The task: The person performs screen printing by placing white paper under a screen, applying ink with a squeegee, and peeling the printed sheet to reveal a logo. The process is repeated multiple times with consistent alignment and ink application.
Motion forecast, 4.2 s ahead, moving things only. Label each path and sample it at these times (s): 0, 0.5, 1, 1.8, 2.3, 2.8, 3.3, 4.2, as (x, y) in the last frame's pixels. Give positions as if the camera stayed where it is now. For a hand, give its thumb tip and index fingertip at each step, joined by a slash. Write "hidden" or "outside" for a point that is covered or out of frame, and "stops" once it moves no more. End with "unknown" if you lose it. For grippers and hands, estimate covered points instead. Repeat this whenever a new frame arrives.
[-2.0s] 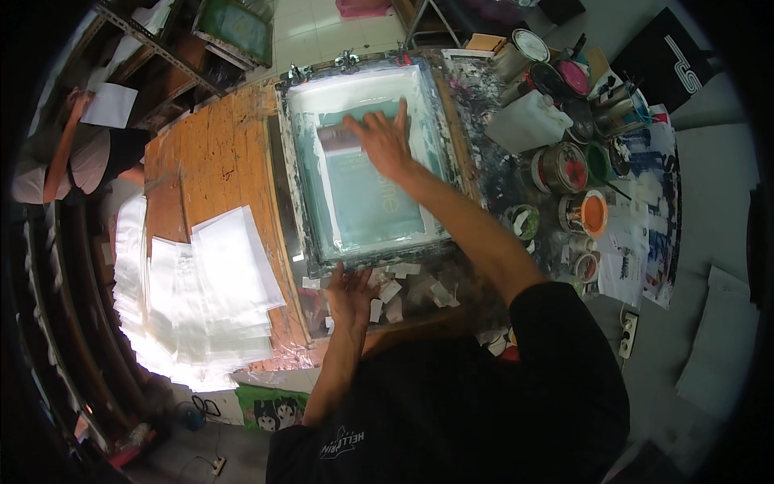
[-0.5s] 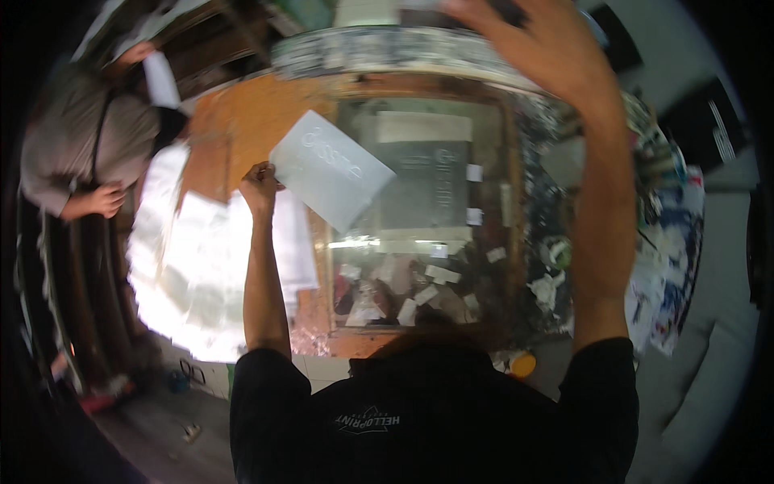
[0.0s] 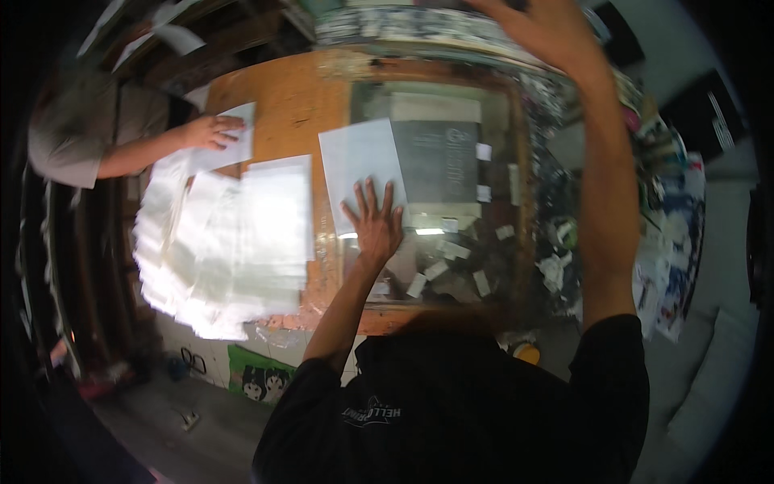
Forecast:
screen printing frame with green mesh: (429, 27) (478, 36) (450, 60) (441, 146) (441, 149) (459, 149) (477, 71) (459, 36)
wooden squeegee: (478, 4) outside (452, 17) (461, 92) (447, 180) (458, 203) (477, 28) outside
white sheet: (362, 175) (466, 148) (470, 167) hidden hidden hidden (472, 148) (213, 35)
white sheet: (276, 208) (276, 208) (276, 208) (276, 208) (276, 208) (276, 208) (276, 208) (300, 202)
left hand: (402, 208)/(392, 184) (447, 200)/(438, 174) (447, 219)/(444, 192) (394, 242)/(404, 242) (395, 240)/(402, 237) (396, 238)/(403, 233) (399, 122)/(395, 112) (305, 241)/(281, 226)
right hand: outside outside/(500, 9) (473, 18)/(490, 26) (461, 98)/(452, 90) (449, 191)/(437, 176) (449, 211)/(450, 191) (461, 16)/(497, 48) outside

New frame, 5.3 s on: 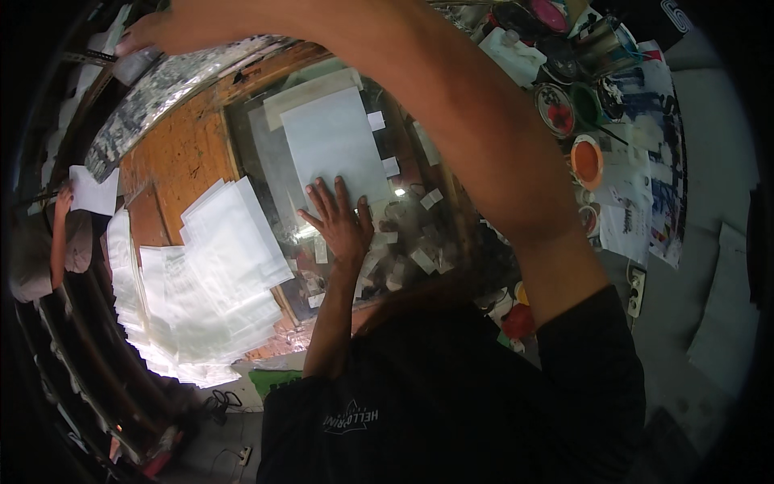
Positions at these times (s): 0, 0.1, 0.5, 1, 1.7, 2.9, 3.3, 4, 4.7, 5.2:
screen printing frame with green mesh: (212, 70) (209, 73) (317, 135) (329, 134) (327, 139) (173, 80) (181, 72) (196, 72) (323, 138) (326, 135)
wooden squeegee: (151, 51) (149, 54) (316, 194) (343, 188) (325, 126) hidden hidden (152, 42) (337, 174) (314, 90)
white sheet: (335, 148) (336, 149) hidden hidden hidden (212, 191) (79, 203) stops
white sheet: (246, 236) (246, 236) (246, 236) (246, 236) (246, 236) (246, 236) (261, 214) (334, 144) hidden hidden
left hand: (360, 200)/(337, 179) (362, 199)/(339, 178) (299, 254)/(304, 222) (313, 237)/(337, 238) (311, 246)/(338, 245) (173, 208)/(174, 208) (303, 234)/(283, 214) (357, 196)/(339, 173) (306, 254)/(313, 239) (315, 251)/(327, 244)
right hand: (167, 29)/(216, 14) (151, 33)/(203, 20) (284, 203)/(295, 167) (350, 195)/(322, 176) (331, 140)/(307, 119) (163, 21)/outside (165, 28)/outside (223, 9)/(260, 13) (332, 178)/(319, 156) (321, 93)/(306, 90)

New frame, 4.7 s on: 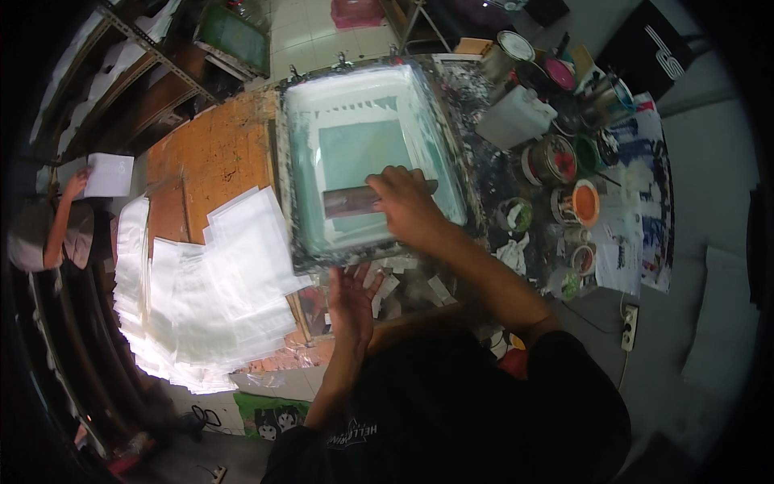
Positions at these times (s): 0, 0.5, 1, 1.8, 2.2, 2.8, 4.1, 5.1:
screen printing frame with green mesh: (369, 163) (362, 164) (365, 167) (314, 115) (304, 81) (315, 101) (366, 164) (364, 164)
wooden squeegee: (380, 196) (356, 121) (380, 243) (309, 63) (293, 44) (277, 61) (378, 215) (369, 183)
white sheet: hidden hidden hidden (362, 181) (241, 198) (99, 129) stops
white sheet: (252, 242) (252, 242) (252, 242) (252, 242) (291, 214) (362, 169) hidden hidden
left hand: (338, 267)/(342, 256) (340, 269)/(351, 265) (342, 267)/(351, 260) (320, 154)/(308, 145) (202, 218)/(195, 218) (395, 206)/(383, 183) (337, 260)/(347, 262) (337, 263)/(352, 269)
right hand: (374, 200)/(366, 178) (362, 126)/(349, 121) (386, 253)/(370, 238) (290, 65)/(344, 69) (288, 44)/(345, 45) (282, 50)/(343, 64) (381, 223)/(363, 200) (372, 186)/(352, 167)

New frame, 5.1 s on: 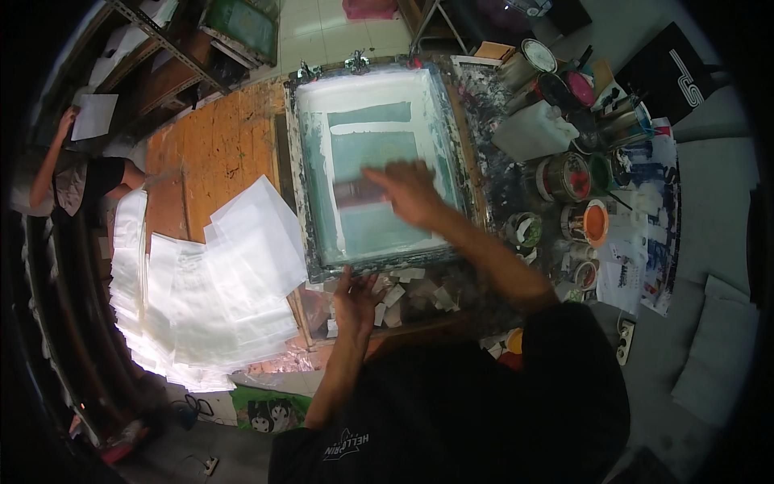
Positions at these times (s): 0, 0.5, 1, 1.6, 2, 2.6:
screen printing frame with green mesh: (377, 167) (359, 144) (351, 76) (348, 90) (358, 82) (400, 162)
wooden squeegee: (382, 188) (368, 112) (337, 26) (307, 42) (336, 24) (380, 162)
white sheet: hidden (388, 213) (322, 207) (189, 208) stops
white sheet: (259, 230) (259, 230) (301, 208) (354, 183) (380, 179) (393, 224)
left hand: (344, 268)/(359, 274) (318, 172)/(315, 159) (256, 176)/(255, 173) (398, 216)/(388, 188) (394, 230)/(377, 206) (389, 256)/(368, 223)
right hand: (386, 191)/(366, 171) (336, 137)/(367, 78) (317, 29)/(364, 28) (328, 39)/(373, 33) (382, 18)/(403, 51) (353, 166)/(371, 111)

